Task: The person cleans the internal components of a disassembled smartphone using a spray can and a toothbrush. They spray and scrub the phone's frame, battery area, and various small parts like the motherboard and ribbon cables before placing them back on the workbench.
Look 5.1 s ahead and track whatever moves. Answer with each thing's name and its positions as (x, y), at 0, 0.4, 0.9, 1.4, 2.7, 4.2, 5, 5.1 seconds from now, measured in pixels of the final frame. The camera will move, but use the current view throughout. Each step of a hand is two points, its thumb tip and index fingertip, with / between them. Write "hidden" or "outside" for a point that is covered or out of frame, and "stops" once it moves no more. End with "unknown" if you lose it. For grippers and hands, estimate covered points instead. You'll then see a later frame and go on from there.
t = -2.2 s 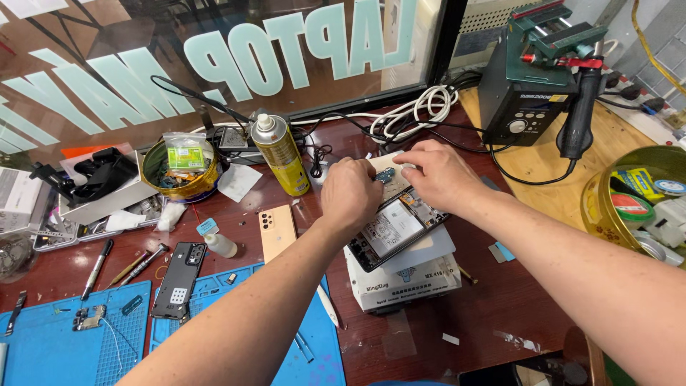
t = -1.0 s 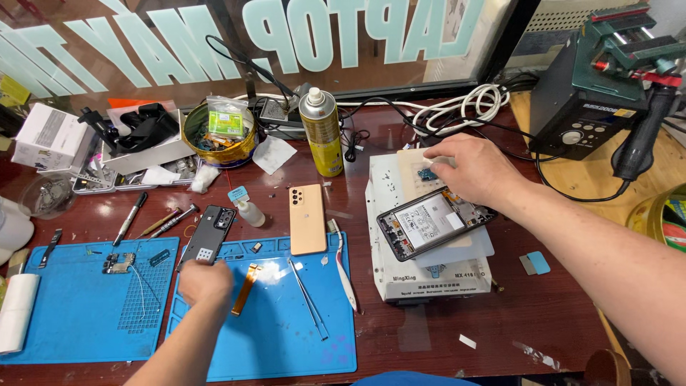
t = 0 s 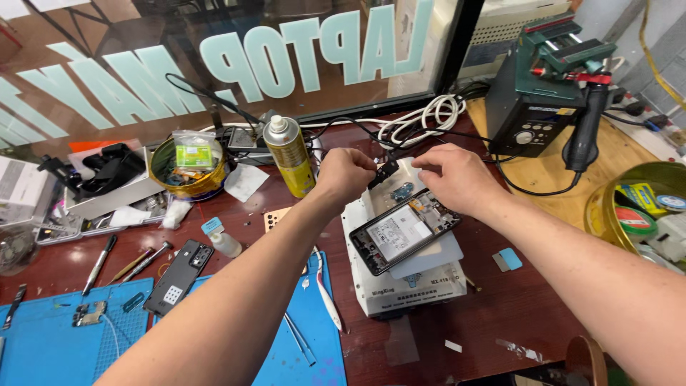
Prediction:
small black speaker module: (383, 174) (396, 178) stops
left hand: (370, 175)/(374, 169) (375, 179)/(378, 171) (373, 183)/(377, 178) (388, 186)/(385, 181) (397, 195)/(395, 188) (387, 204)/(393, 200) (380, 208)/(393, 191) (379, 208)/(392, 192)
right hand: (423, 175)/(416, 164) (428, 175)/(405, 169) (417, 173)/(401, 166) (474, 169)/(466, 158) (415, 186)/(415, 180) (421, 179)/(419, 175) stops

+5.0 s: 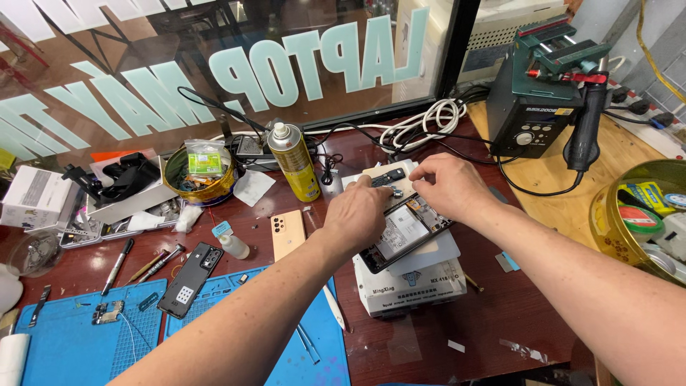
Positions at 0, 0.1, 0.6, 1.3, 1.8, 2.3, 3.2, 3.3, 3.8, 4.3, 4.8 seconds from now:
left hand: (376, 210)/(389, 194) (375, 211)/(388, 194) (381, 206)/(388, 194) (383, 200)/(379, 192) (379, 195)/(379, 184) (369, 212)/(382, 196) (349, 233)/(361, 241) (349, 233)/(360, 240) (350, 229)/(364, 232) stops
right hand: (417, 184)/(415, 180) (415, 184)/(414, 180) (416, 185)/(413, 181) (419, 188)/(417, 183) (418, 185)/(414, 181) (426, 206)/(396, 194) (446, 198)/(442, 199) stops

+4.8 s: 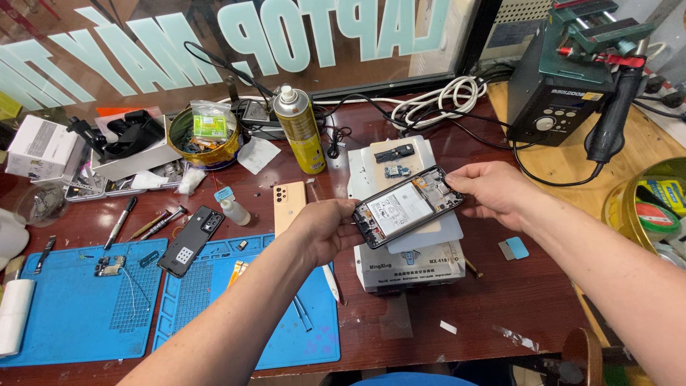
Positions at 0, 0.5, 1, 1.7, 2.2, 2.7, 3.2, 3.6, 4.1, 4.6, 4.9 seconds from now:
left hand: (351, 201)/(366, 205) (350, 202)/(362, 203) (368, 172)/(376, 152) (376, 168)/(385, 154) (384, 154)/(382, 149) (382, 154)/(380, 149) (384, 157)/(380, 150) (383, 158)/(380, 153) (382, 143)/(378, 136) (270, 162)/(273, 159) (249, 174)/(256, 169)
right hand: (450, 179)/(445, 184) (451, 179)/(445, 183) (411, 151)/(408, 140) (407, 151)/(406, 143) (409, 152)/(415, 128) (401, 149)/(417, 125) (403, 150)/(421, 128) (401, 149)/(416, 121) (400, 149)/(407, 146) (324, 135)/(326, 135) (282, 167)/(285, 167)

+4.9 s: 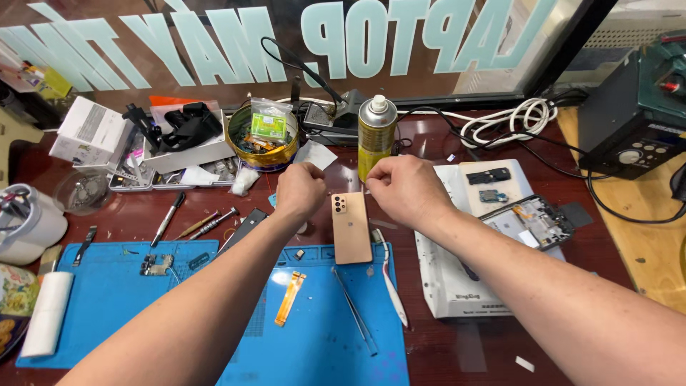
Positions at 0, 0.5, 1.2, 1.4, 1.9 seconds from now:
black phone back cover with white sticker: (242, 231) (242, 231) (242, 231) (235, 247) (227, 247)
white cleaning wipe: (315, 155) (314, 156) (319, 157) (303, 174) (306, 203)
left hand: (316, 182)/(322, 177) (308, 168)/(307, 156) (294, 162)/(297, 158) (236, 229)/(224, 219) (230, 246)/(223, 247)
right hand: (373, 181)/(373, 180) (341, 200)/(343, 199) (317, 154)/(317, 144) (304, 171)/(307, 166) (306, 197)/(312, 186)

